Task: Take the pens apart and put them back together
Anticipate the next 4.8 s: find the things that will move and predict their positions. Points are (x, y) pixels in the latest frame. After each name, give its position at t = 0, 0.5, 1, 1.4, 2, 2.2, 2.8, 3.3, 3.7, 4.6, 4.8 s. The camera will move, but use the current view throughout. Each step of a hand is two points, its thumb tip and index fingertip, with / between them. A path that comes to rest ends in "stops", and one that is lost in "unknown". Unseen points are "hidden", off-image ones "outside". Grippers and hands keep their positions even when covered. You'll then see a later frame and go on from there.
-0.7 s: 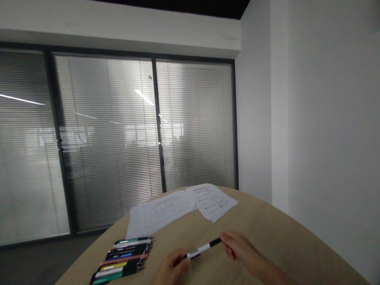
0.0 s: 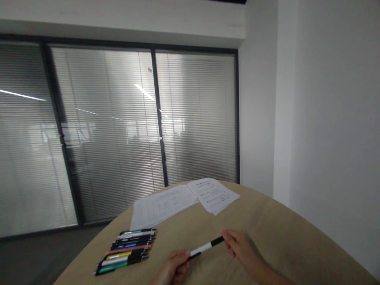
white pen barrel with black clip: (204, 248) (201, 246) (203, 243) (202, 241) (200, 244) (200, 242) (199, 245) (194, 241) (189, 238) (194, 249) (200, 254)
black rubber pen grip: (217, 241) (215, 242) (216, 239) (216, 238) (214, 240) (214, 238) (213, 239) (208, 236) (202, 233) (208, 249) (214, 253)
thin ink refill: hidden hidden hidden hidden hidden hidden hidden (220, 234) (218, 229) (230, 249) (235, 254)
left hand: (190, 251)/(185, 266) (187, 241)/(192, 254) (188, 242)/(188, 260) (193, 247)/(189, 237) (186, 239)/(185, 266) (187, 240)/(190, 252) (188, 241)/(187, 262) (182, 238)/(182, 257) (175, 235)/(177, 253) (185, 238)/(181, 257) (189, 245)/(184, 263)
right hand: (223, 230)/(229, 249) (220, 233)/(224, 248) (221, 231)/(225, 246) (221, 231)/(225, 246) (220, 234)/(224, 247) (220, 234)/(224, 246) (219, 235)/(220, 242) (222, 234)/(219, 234) (227, 227)/(225, 231) (237, 221)/(235, 225) (234, 223)/(232, 227)

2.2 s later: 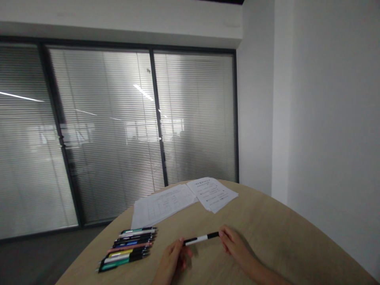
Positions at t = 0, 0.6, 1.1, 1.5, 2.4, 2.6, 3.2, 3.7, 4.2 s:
white pen barrel with black clip: (199, 239) (198, 242) (193, 238) (188, 235) (194, 245) (200, 251) (206, 257) (205, 254) (205, 254)
black rubber pen grip: (213, 235) (212, 236) (206, 233) (201, 230) (207, 245) (213, 250) (219, 253) stops
thin ink refill: hidden hidden (218, 230) (216, 226) (227, 244) (232, 248) stops
silver cone pen tip: hidden hidden (223, 229) (227, 224) hidden hidden hidden (211, 252) (232, 224)
small metal spring: hidden hidden hidden hidden (231, 216) (228, 218) (214, 233) (222, 229) (228, 225)
left hand: (187, 237)/(190, 249) (187, 238)/(187, 258) (182, 235)/(182, 253) (175, 232)/(177, 250) (184, 235)/(181, 254) (189, 242)/(184, 259) (192, 258)/(194, 262) (197, 266)/(201, 259) (193, 258)/(198, 254)
right hand: (218, 231)/(222, 242) (218, 232)/(219, 239) (220, 231)/(218, 231) (225, 225)/(223, 229) (236, 218)/(233, 222) (232, 220)/(230, 224) (218, 233)/(217, 237) (213, 255)/(208, 254) (233, 225)/(230, 225)

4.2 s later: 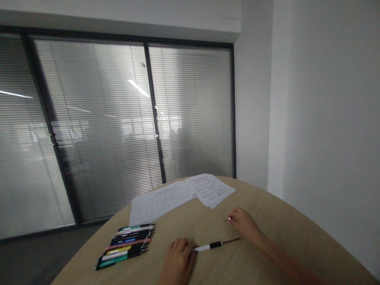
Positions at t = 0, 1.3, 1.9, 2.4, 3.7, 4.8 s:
white pen barrel with black clip: (203, 249) (201, 245) (200, 247) (198, 245) (200, 242) (182, 230)
black rubber pen grip: (216, 245) (213, 241) (212, 243) (210, 237) (212, 235) (192, 235)
thin ink refill: (232, 240) (231, 227) (239, 221) (241, 224) hidden (240, 226)
left hand: (191, 252)/(196, 249) (189, 250)/(193, 247) (186, 252)/(192, 249) (187, 252)/(191, 249) (188, 251)/(192, 248) (175, 226)/(174, 220)
right hand: (230, 219)/(228, 220) (237, 225)/(233, 227) (241, 219)/(238, 221) (241, 221)/(239, 225) (226, 224)/(223, 223) (241, 208)/(237, 209)

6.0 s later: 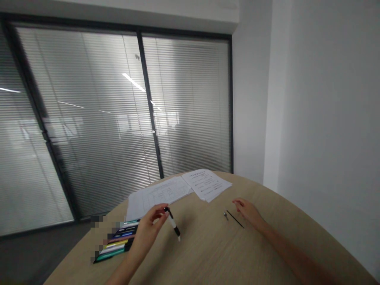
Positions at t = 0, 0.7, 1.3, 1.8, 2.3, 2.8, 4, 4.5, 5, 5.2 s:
black rubber pen grip: (177, 231) (184, 216) (186, 222) (187, 221) (186, 220) (186, 220) (186, 220) (186, 221) (186, 220) (187, 211)
silver cone pen tip: (226, 214) (226, 214) (223, 215) (209, 225) (199, 242) (194, 242) (176, 235) (174, 239) stops
left hand: (168, 213)/(167, 207) (164, 216)/(160, 218) (165, 230)/(166, 225) (168, 228)/(170, 224) (196, 249)/(199, 246) (191, 246)/(194, 247) (173, 237)/(178, 235) (160, 229)/(170, 219) (166, 230)/(170, 228) (166, 226)/(171, 221)
right hand: (236, 203)/(232, 204) (230, 208)/(229, 212) (227, 216)/(227, 219) (215, 225)/(218, 227) (203, 240)/(209, 242) (206, 239)/(211, 239) (223, 219)/(223, 221) (222, 219)/(221, 220) (222, 222)/(219, 222) (220, 224)/(215, 221)

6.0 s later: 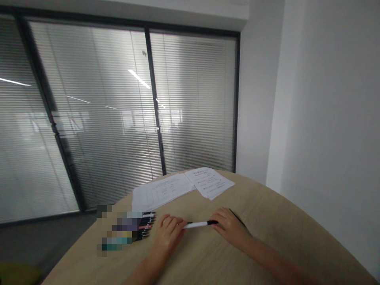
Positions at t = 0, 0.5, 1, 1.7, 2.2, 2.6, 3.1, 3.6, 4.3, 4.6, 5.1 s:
white pen barrel with black clip: (196, 225) (179, 209) (177, 208) (175, 206) (174, 207) (174, 207) (177, 209) (191, 216) (191, 215) (193, 217) (194, 220)
black rubber pen grip: (213, 222) (226, 208) (224, 219) stops
small translucent plastic pen part: (182, 233) (182, 233) (182, 233) (182, 233) (182, 233) (181, 233) (200, 218) (211, 206) (211, 207) (212, 210) (211, 206)
left hand: (182, 226)/(187, 224) (170, 217)/(172, 212) (169, 217)/(171, 215) (167, 215)/(168, 215) (168, 216)/(170, 217) (168, 216)/(170, 217) (170, 216)/(172, 215) (178, 227)/(181, 220) (176, 227)/(179, 220) (179, 229)/(182, 222) (185, 232)/(188, 224)
right hand: (212, 225)/(210, 224) (226, 209)/(224, 209) (230, 208)/(227, 206) (218, 221)/(212, 219) (185, 237)/(181, 227) (183, 239)/(180, 233) (200, 221)/(196, 220) (215, 205)/(207, 206) (213, 208)/(211, 209) stops

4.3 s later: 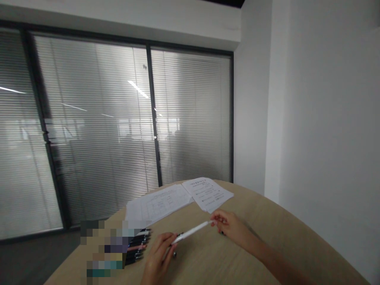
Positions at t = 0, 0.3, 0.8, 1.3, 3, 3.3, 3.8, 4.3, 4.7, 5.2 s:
white pen barrel with black clip: (191, 232) (193, 235) (194, 238) (202, 255) (193, 253) (194, 254) (188, 245) (181, 235) stops
thin ink refill: hidden hidden hidden hidden (230, 232) (233, 233) (228, 226) (202, 268) (217, 238) (223, 229)
small metal spring: (220, 238) (220, 238) (220, 238) (220, 238) (220, 238) (220, 238) (220, 238) (197, 280) (211, 241) (217, 237)
left hand: (175, 246)/(178, 238) (178, 248)/(181, 240) (184, 252)/(187, 242) (197, 273)/(198, 275) (184, 255)/(190, 250) (185, 256)/(191, 251) (187, 249)/(187, 249) (181, 244)/(182, 246) (183, 244)/(183, 246) (184, 244)/(183, 246)
right hand: (214, 223)/(211, 224) (214, 225)/(210, 225) (214, 224)/(209, 223) (212, 236)/(204, 234) (240, 236)/(235, 237) (238, 239)/(235, 240) (235, 233)/(231, 232) (204, 279)/(203, 275) (217, 241)/(216, 243) (223, 235)/(221, 235)

